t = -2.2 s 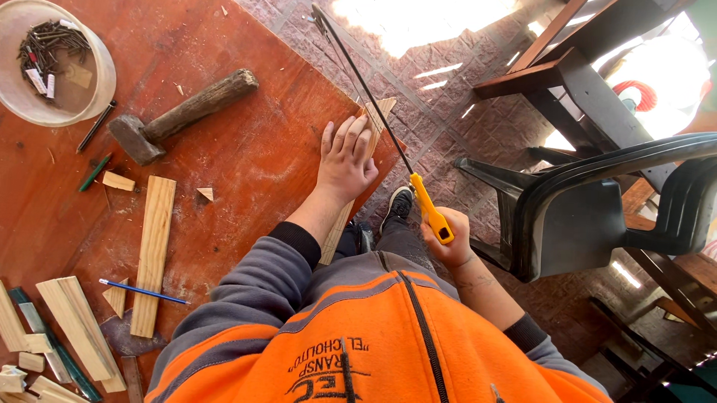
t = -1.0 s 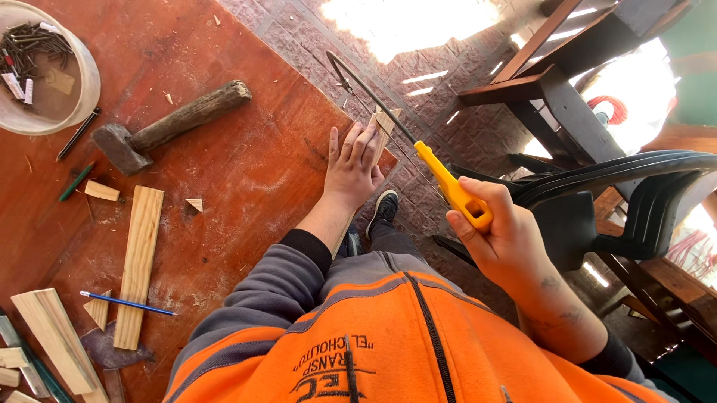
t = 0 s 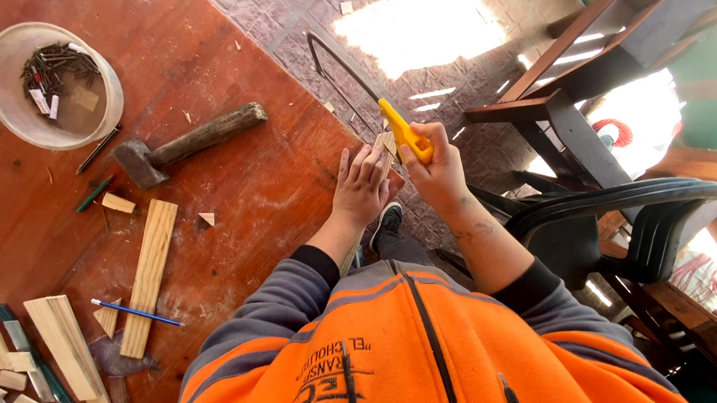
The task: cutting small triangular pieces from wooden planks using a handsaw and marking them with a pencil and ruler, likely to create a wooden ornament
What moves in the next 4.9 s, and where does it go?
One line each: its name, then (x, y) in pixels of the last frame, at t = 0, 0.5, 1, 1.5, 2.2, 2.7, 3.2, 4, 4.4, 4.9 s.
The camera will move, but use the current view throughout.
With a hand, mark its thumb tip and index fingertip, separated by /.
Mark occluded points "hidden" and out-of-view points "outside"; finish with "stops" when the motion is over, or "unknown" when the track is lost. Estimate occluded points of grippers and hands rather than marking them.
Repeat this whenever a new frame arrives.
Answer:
hacksaw with yellow handle: (372, 98) (374, 116) (396, 149) (396, 157) (397, 172) (397, 181) (407, 181) (400, 169) stops
pale wooden plank with angled end: (362, 218) (367, 203) (364, 205) (368, 207) (369, 208) (368, 210) (370, 209) (370, 208) (370, 204) (372, 202)
left hand: (387, 180)/(385, 154) (381, 194)/(379, 170) (375, 203)/(377, 180) (381, 207)/(382, 182) (380, 207)/(381, 182) (379, 212)/(383, 190) (378, 213)/(385, 189) (379, 211)/(384, 189) stops
right hand: (406, 151)/(415, 129) (405, 197)/(407, 187) (397, 228)/(400, 235) (403, 235)/(404, 242) (408, 251)/(413, 259) (406, 267)/(411, 271) (407, 265)/(410, 270) (401, 250)/(405, 258) (401, 256)/(404, 263) (410, 265)/(412, 274)

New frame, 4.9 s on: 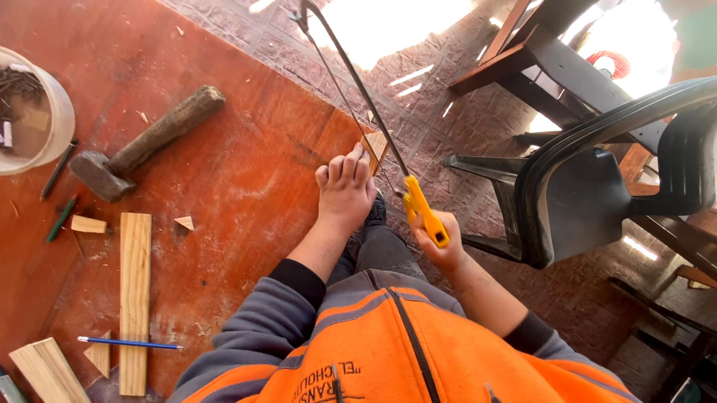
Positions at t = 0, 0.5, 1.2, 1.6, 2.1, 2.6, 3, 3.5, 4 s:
hacksaw with yellow handle: (379, 132) (371, 121) (370, 125) (380, 129) (372, 122) (375, 128) (372, 124) (380, 106) (350, 134)
pale wooden plank with angled end: (358, 174) (358, 176) (356, 180) (359, 178) (357, 173) (356, 176) (352, 167) (340, 169) (258, 232)
left hand: (368, 179)/(366, 153) (368, 182)/(365, 156) (368, 181)/(365, 156) (371, 181)/(366, 158) (369, 177)/(363, 157) (366, 177)/(362, 157) (365, 172)/(361, 152) (361, 180)/(353, 160) (327, 169)/(319, 148)
right hand: (414, 232)/(419, 242) (403, 219)/(409, 229) (402, 225)/(411, 233) (417, 236)/(427, 244) (402, 210)/(414, 220) (413, 222)/(425, 231) (411, 225)/(419, 232) (431, 203)/(437, 208) (420, 214)/(428, 208)

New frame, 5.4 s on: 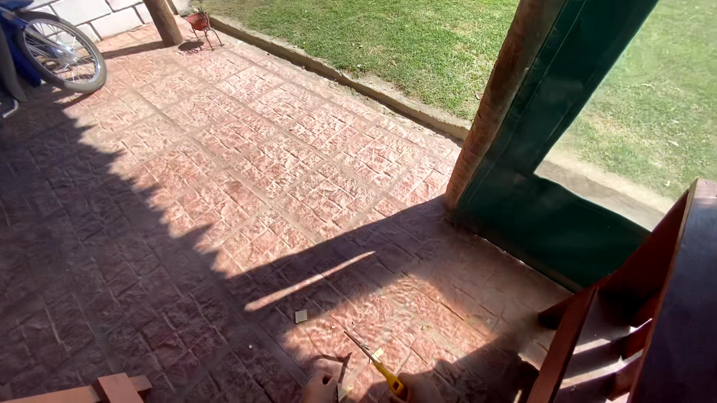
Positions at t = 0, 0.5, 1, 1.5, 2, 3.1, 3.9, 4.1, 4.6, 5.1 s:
hacksaw with yellow handle: (375, 363) (361, 325) (379, 282) (379, 293) (398, 318) outside hidden hidden hidden hidden
larger wooden triangle: hidden hidden hidden hidden (349, 251) hidden outside hidden hidden hidden
left hand: (338, 373)/(335, 384) (332, 356)/(319, 344) (329, 320)/(327, 307) (325, 317)/(322, 306) (343, 252)/(341, 235) unknown
right hand: (395, 383)/(397, 389) (377, 349)/(386, 348) (398, 309)/(412, 310) (398, 321)/(413, 322) (419, 340)/(419, 333) outside unknown

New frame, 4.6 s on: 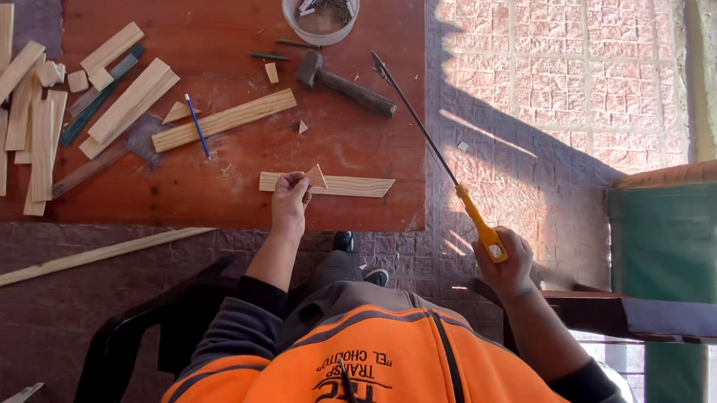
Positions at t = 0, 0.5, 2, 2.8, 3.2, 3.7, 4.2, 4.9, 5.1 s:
hacksaw with yellow handle: (445, 166) (350, 134) (334, 102) stops
larger wooden triangle: (317, 177) (309, 183) (352, 189) (362, 175) (361, 173) (363, 174) stops
tiny wooden triangle: (303, 128) (303, 128) (352, 161) (346, 152) (351, 154) (354, 155) stops
left hand: (308, 180)/(302, 176) (297, 188)/(293, 184) (347, 201)/(343, 180) (360, 189)/(354, 177) (362, 190)/(354, 172) (362, 188)/(359, 172) (356, 187)/(353, 177) (354, 184)/(351, 180) (357, 185)/(353, 183)
right hand: (475, 242)/(486, 238) (416, 195)/(427, 185) (376, 169)/(369, 157) (368, 161)/(356, 150) (370, 162)/(360, 151) (369, 165)/(360, 153) (381, 183)/(378, 171) (383, 183)/(380, 173) (386, 186)/(382, 177)

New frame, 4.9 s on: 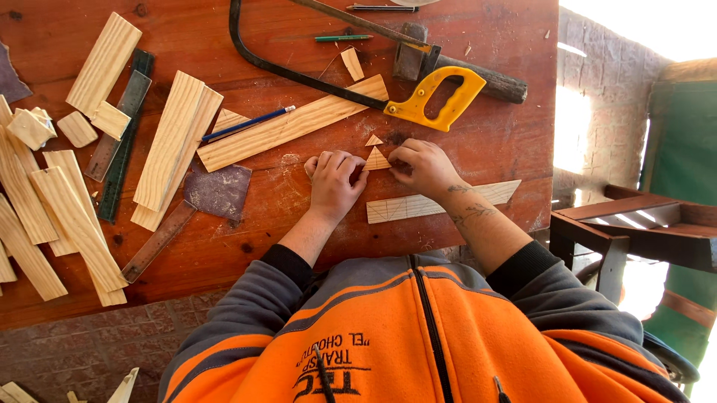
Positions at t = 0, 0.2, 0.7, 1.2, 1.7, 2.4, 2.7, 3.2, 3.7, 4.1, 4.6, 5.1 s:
larger wooden triangle: (376, 160) (379, 165) (376, 166) (353, 178) (304, 187) (265, 191) (265, 191) (284, 183) (291, 183) stops
blue pencil: (247, 124) (247, 124) (247, 124) (247, 124) (247, 124) (254, 128) (292, 139) (297, 180) (305, 200) (319, 205) (321, 202) (330, 172)
clear plastic ruler: (159, 242) (159, 242) (159, 242) (159, 242) (159, 242) (174, 227) (174, 219) (259, 194) (283, 188) (295, 198) stops
left hand: (364, 170)/(363, 166) (367, 172)/(365, 170) (364, 176)/(360, 176) (343, 192)/(339, 193) (290, 199)/(289, 202) (172, 236)/(156, 219) (182, 234)/(173, 223) (264, 190)/(236, 157) (279, 195)/(269, 169) (266, 200)/(252, 180) (300, 205)/(285, 186) (300, 204)/(283, 187)
right hand: (392, 171)/(390, 160) (395, 175)/(393, 165) (392, 179)/(388, 169) (372, 185)/(367, 176) (317, 171)/(312, 158) (271, 130)/(266, 128) (303, 155)/(301, 145) (297, 194)/(304, 180) (305, 222)/(309, 195) (322, 221)/(319, 199) (327, 220)/(322, 197) (340, 189)/(327, 179)

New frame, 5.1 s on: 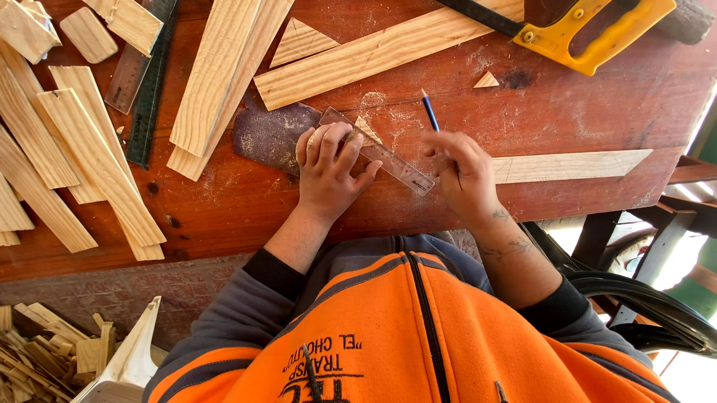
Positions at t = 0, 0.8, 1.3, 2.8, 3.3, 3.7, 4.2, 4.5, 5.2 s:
blue pencil: (435, 123) (430, 183) (403, 167) (411, 167) (422, 163) (405, 178) (423, 183) (425, 163) (421, 166)
clear plastic ruler: (378, 151) (375, 151) (369, 146) (369, 152) (386, 136) (372, 139) (356, 142) stops
left hand: (376, 160)/(358, 137) (379, 159)/(358, 137) (377, 158)/(358, 136) (348, 164)/(342, 151) (354, 164)/(349, 141) (366, 161)/(372, 134) (354, 162)/(356, 124) (362, 163)/(355, 130) (367, 163)/(362, 127)
right hand: (440, 146)/(427, 132) (413, 168)/(405, 177) (384, 154)/(383, 148) (389, 178)/(400, 162) (396, 175)/(413, 163) (382, 173)/(387, 174) (393, 160)/(388, 154) (393, 146)/(390, 141) (389, 146)/(388, 143)

